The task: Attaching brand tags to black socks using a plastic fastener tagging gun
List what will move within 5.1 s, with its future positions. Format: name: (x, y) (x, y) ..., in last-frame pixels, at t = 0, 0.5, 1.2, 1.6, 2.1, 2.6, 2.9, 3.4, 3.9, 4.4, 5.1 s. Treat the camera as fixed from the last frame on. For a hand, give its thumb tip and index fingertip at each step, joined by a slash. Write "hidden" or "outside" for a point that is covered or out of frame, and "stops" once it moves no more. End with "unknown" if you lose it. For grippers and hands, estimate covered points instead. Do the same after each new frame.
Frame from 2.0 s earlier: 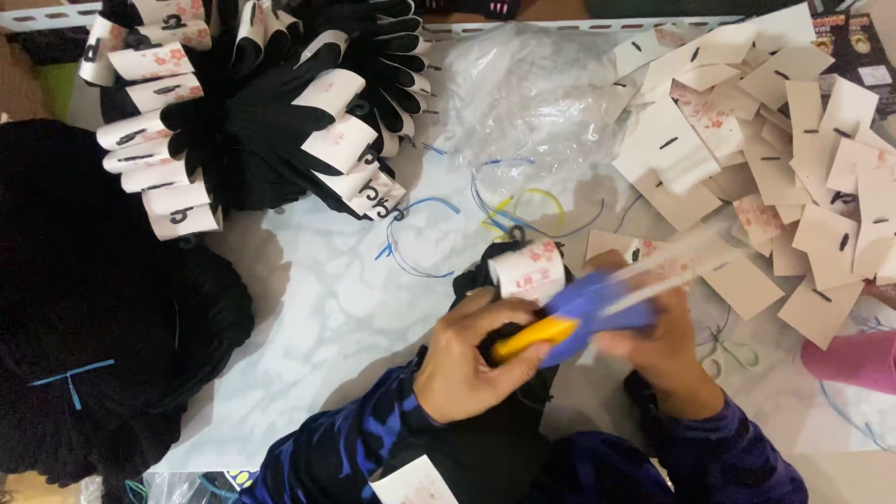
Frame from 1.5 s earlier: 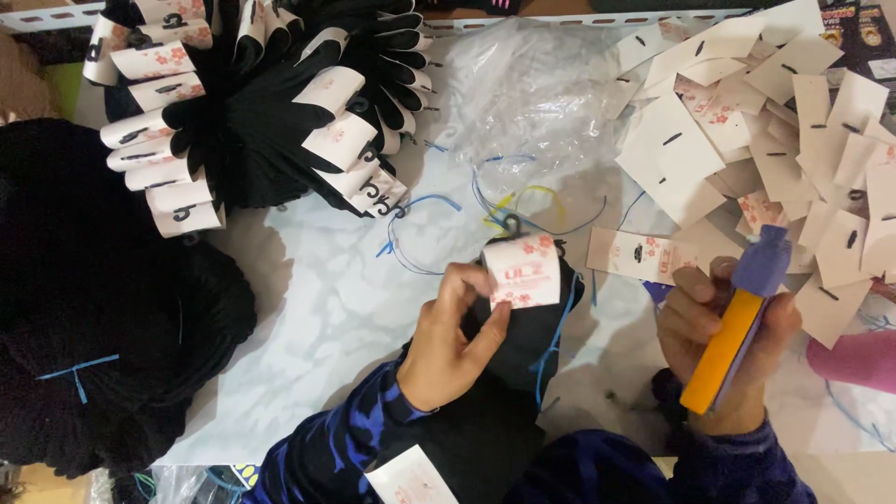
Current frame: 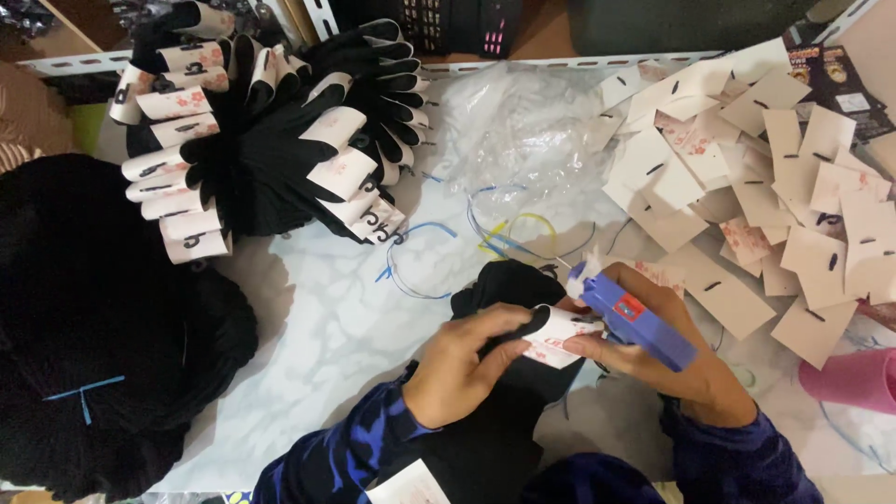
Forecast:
blue tagging gun with orange trigger: (637, 319) (589, 359) (579, 352) (582, 349) (629, 352) (624, 283) (678, 278) (722, 275) (617, 337) (625, 319) (582, 358)
bundle of black socks: (507, 399) (499, 392) (510, 419) (520, 418) (502, 380) (476, 386) (480, 380) (478, 381) (468, 411) (484, 410) (487, 408)
white floral brand tag: (560, 336) (512, 289) (536, 281) (539, 275) (515, 276) (404, 453) stops
white floral brand tag: (651, 273) (651, 273) (651, 273) (651, 273) (651, 273) (637, 271) (631, 270) (661, 258) (546, 321) (542, 318) (518, 284)
left hand: (521, 352)/(529, 321) (490, 308)/(484, 307) (508, 340)/(511, 298) (525, 340)/(535, 304) (472, 318)/(449, 274) (492, 339)/(482, 311) (503, 320)/(508, 291) (512, 318)/(520, 298) (535, 322)/(538, 272) (531, 329)/(533, 278) (497, 302)/(490, 294)
right hand: (568, 349)/(578, 302) (556, 367)/(561, 355) (546, 352)/(550, 355) (565, 349)/(542, 336) (612, 357)/(575, 333) (625, 302)/(633, 277) (643, 283)/(647, 267) (663, 269)/(674, 257) (567, 344)/(566, 294) (565, 338)/(595, 297) (543, 358)/(556, 354)

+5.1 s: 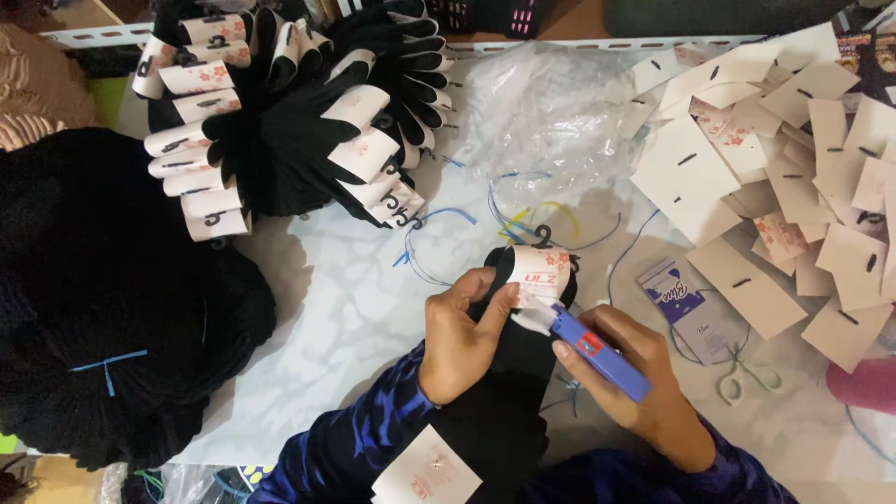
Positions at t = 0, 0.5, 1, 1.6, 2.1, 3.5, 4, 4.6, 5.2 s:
blue tagging gun with orange trigger: (599, 353) (588, 348) (603, 336) (604, 334) (602, 327) (591, 338) (589, 330) (600, 337) (592, 337)
bundle of black socks: (501, 399) (520, 413) (528, 423) (523, 423) (526, 412) (504, 417) (500, 414) (501, 390) (507, 403)
white floral brand tag: (539, 276) (554, 269) (557, 260) (542, 268) (548, 263) (522, 274) (518, 266) (520, 269) (545, 270)
left hand: (514, 293)/(506, 284) (557, 333)/(554, 290) (552, 327)/(557, 279) (540, 324)/(555, 293) (535, 318)/(540, 276) (522, 327)/(532, 298) (504, 307)/(511, 281) (502, 298)/(488, 270) (521, 309)/(517, 287)
right hand: (560, 351)/(573, 348) (548, 352)/(560, 343) (583, 329)/(567, 340) (581, 331)/(563, 336) (598, 314)/(567, 329) (555, 338)/(556, 349) (568, 344)/(552, 322) (565, 337)/(553, 344) (555, 332)/(552, 329)

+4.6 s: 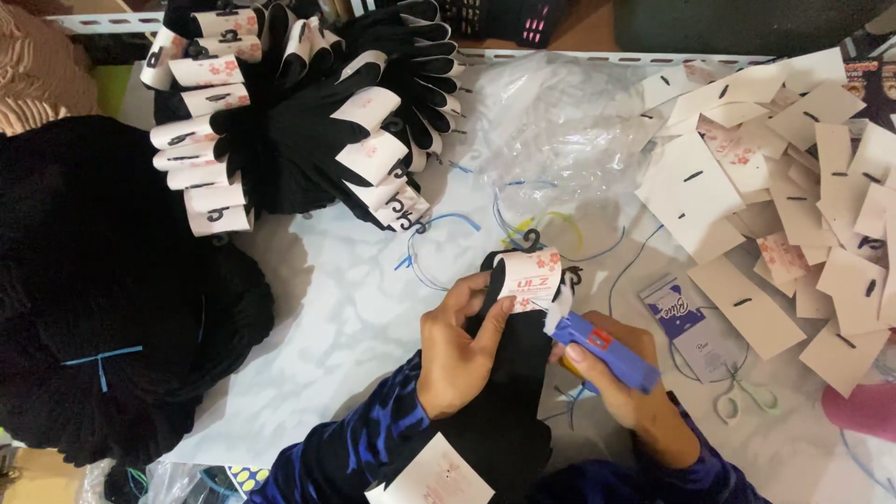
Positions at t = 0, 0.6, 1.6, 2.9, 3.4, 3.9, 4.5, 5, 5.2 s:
blue tagging gun with orange trigger: (605, 350) (596, 349) (601, 349) (584, 346) (579, 342) (575, 337) (585, 363) (592, 376) (593, 359)
bundle of black socks: (507, 399) (513, 413) (537, 425) (530, 449) stops
white floral brand tag: (529, 279) (557, 281) (555, 272) hidden hidden hidden (593, 329) stops
clear plastic fastener strip: hidden hidden (581, 295) (786, 291) (631, 291) (750, 258) (718, 372) (682, 371) (650, 330)
left hand: (509, 307)/(496, 277) (529, 319)/(525, 296) (549, 336)/(566, 300) (576, 398)/(556, 384) (574, 391)/(555, 378) (573, 388)/(548, 383) (576, 402)/(571, 379) (581, 413)/(578, 388) (577, 403)/(583, 359)
right hand: (570, 348)/(557, 354) (559, 343)/(556, 339) (595, 334)/(562, 341) (772, 270)/(788, 282) (601, 323)/(598, 313) (710, 278)/(706, 286) (705, 368)/(731, 366) (650, 376)/(671, 368) (636, 395)/(628, 294)

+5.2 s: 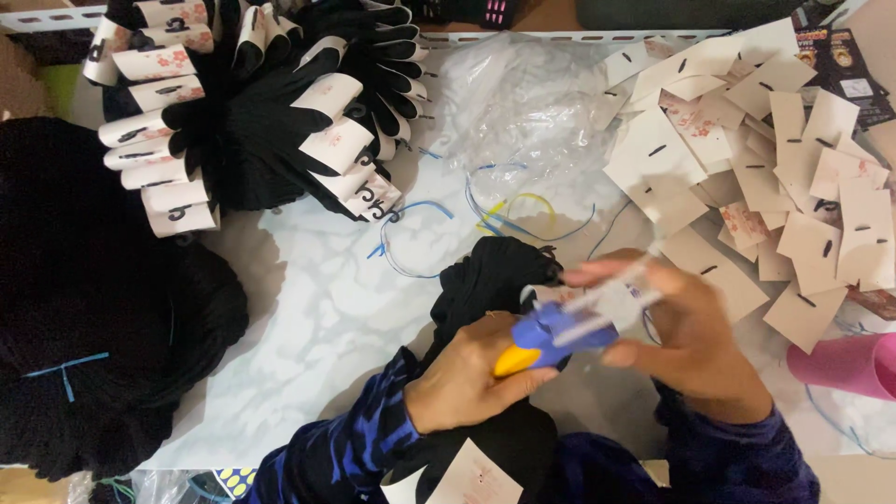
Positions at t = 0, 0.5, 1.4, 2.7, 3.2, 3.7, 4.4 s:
blue tagging gun with orange trigger: (557, 333) (659, 318) (556, 343) (557, 328) (655, 299) (672, 199) (670, 229)
bundle of black socks: (507, 431) (489, 389) (494, 412) (503, 414) (460, 362) (441, 350) (451, 349)
white floral brand tag: (543, 295) (490, 288) (497, 286) (493, 272) (436, 265) (382, 454) (382, 454)
white floral brand tag: hidden hidden hidden hidden hidden (663, 140) (616, 255)
clear plastic fastener strip: (609, 301) (705, 248) (500, 301) (530, 281) hidden hidden hidden
left hand: (544, 377)/(549, 335) (486, 319)/(463, 337) (486, 328)/(482, 307) (496, 327)/(514, 285) (411, 286)/(369, 239) (445, 297)/(422, 266) (445, 290)/(439, 266)
right hand: (598, 365)/(588, 268) (693, 325)/(646, 277) (518, 340)/(518, 333) (551, 313)/(525, 328) (621, 306)/(614, 323) (654, 215)/(682, 193) (664, 235)/(681, 232)

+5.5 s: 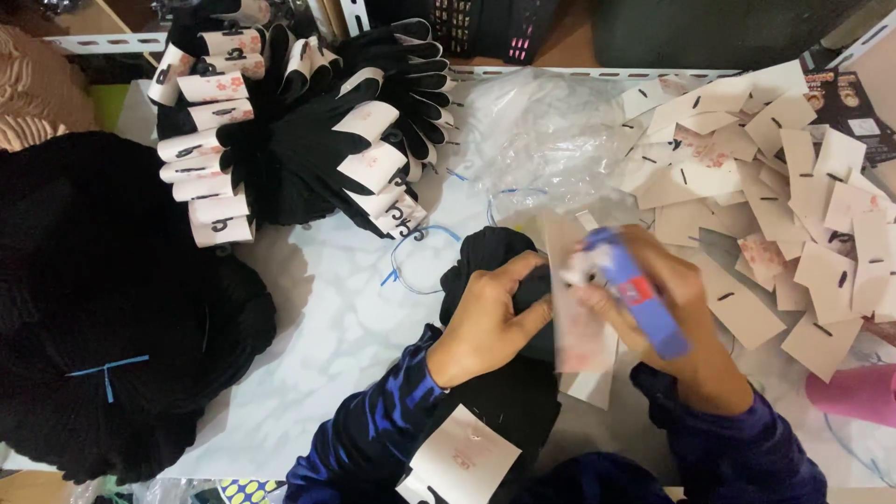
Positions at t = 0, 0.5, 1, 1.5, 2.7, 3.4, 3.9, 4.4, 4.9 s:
blue tagging gun with orange trigger: (637, 294) (655, 287) (611, 337) (608, 311) (681, 344) (656, 323) (624, 288) (701, 264) (633, 296)
bundle of black socks: (504, 392) (511, 384) (515, 375) (541, 363) (517, 365) (484, 356) (490, 357) (491, 360) (503, 372)
white floral brand tag: (577, 301) (585, 296) (554, 260) (582, 246) (435, 382) (430, 395) stops
white floral brand tag: (594, 375) (594, 375) (594, 375) (594, 375) (594, 375) (626, 319) (592, 296) (631, 274) (572, 302)
left hand: (545, 310)/(554, 275) (549, 305)/(548, 268) (531, 269)/(518, 276) (546, 282)/(557, 260) (476, 281)/(535, 331) (477, 252)/(461, 242) (475, 248)/(469, 238) (514, 268)/(505, 246) (530, 294)/(529, 268)
right hand: (574, 300)/(582, 255) (600, 306)/(605, 265) (573, 338)/(585, 332) (571, 307)/(579, 312) (654, 358)/(665, 329) (637, 321)/(646, 304) (622, 298)/(627, 276) (643, 279)/(646, 262) (587, 310)/(586, 243)

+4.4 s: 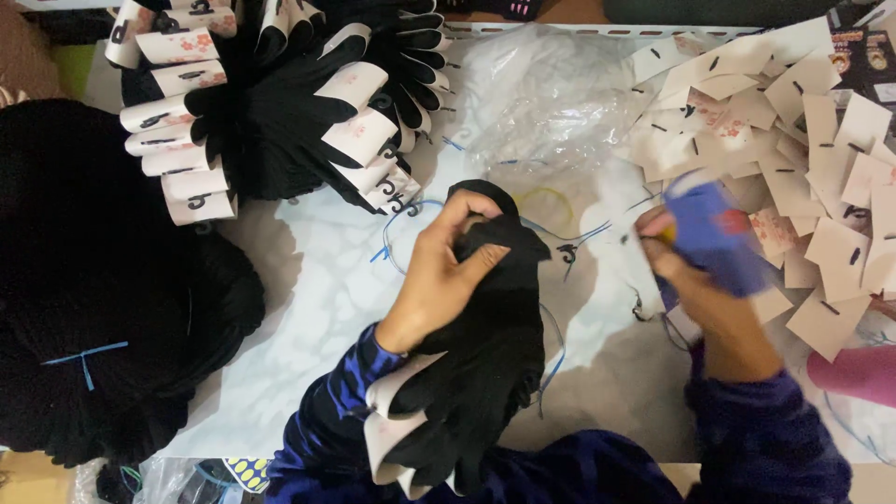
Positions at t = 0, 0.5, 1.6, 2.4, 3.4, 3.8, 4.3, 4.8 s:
blue tagging gun with orange trigger: (714, 241) (640, 278) (712, 273) (615, 247) (586, 281) (601, 285) (675, 312) (731, 224)
bundle of black socks: (483, 343) (496, 356) (495, 359) (501, 354) (529, 352) (555, 358) (526, 326) (501, 380)
white floral brand tag: (637, 252) (573, 286) (576, 219) (542, 249) (544, 213) (540, 217) (516, 214) (409, 457)
left hand: (509, 244)/(500, 220) (526, 273)/(526, 245) (526, 267)/(517, 234) (518, 269)/(499, 225) (523, 256)/(516, 211) (538, 270)/(551, 248) (495, 231)/(454, 178) (540, 320)/(530, 323)
right hand: (649, 256)/(654, 238) (588, 293)/(589, 218) (601, 249)/(623, 233) (563, 268)/(585, 216) (549, 272)/(559, 275) (573, 277)/(564, 298) (632, 323)/(630, 305) (723, 217)/(750, 232)

